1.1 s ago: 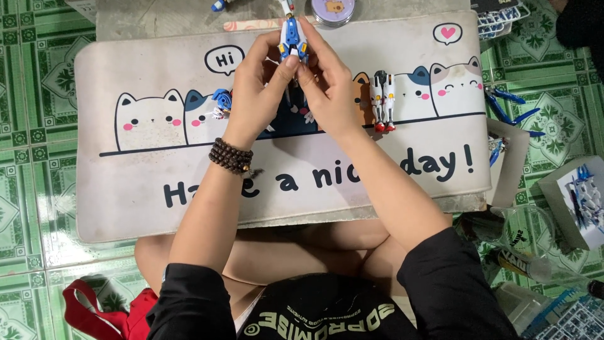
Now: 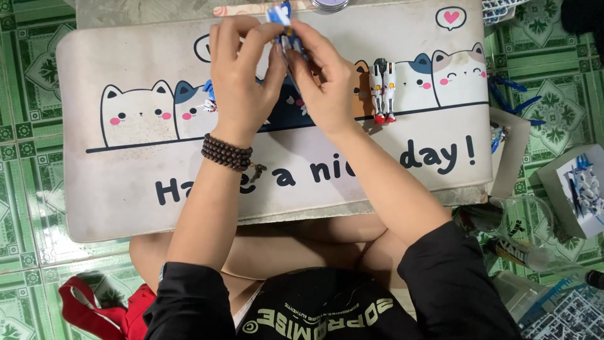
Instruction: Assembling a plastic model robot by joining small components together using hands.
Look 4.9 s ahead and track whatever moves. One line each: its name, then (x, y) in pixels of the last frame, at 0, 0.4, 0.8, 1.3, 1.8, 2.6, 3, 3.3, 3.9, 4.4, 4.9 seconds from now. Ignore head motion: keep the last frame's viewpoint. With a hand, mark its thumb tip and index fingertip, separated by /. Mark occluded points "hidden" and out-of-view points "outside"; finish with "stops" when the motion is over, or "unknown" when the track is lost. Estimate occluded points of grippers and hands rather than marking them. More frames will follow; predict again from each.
blue and white model robot assembly with yellow accents: (287, 35) (283, 39) (276, 44) (277, 47) (279, 59) (282, 59) (285, 56) (289, 55) (294, 53) (297, 58) (301, 59)
left hand: (273, 42)/(281, 28) (275, 40)/(260, 2) (277, 45)/(278, 22) (276, 48)/(260, 10) (278, 57)/(282, 26) (284, 61)/(285, 29) (289, 62)/(287, 25) (288, 60)/(288, 24) (290, 69)/(289, 20) (289, 77)/(294, 25) (291, 74)/(294, 28)
right hand: (292, 53)/(293, 23) (287, 59)/(297, 32) (294, 53)/(285, 37) (288, 56)/(285, 43) (286, 62)/(288, 57) (292, 61)/(291, 58) (295, 60)/(295, 55) (303, 61)/(298, 48) (304, 62)/(299, 49) (300, 71)/(303, 56) (300, 74)/(306, 56)

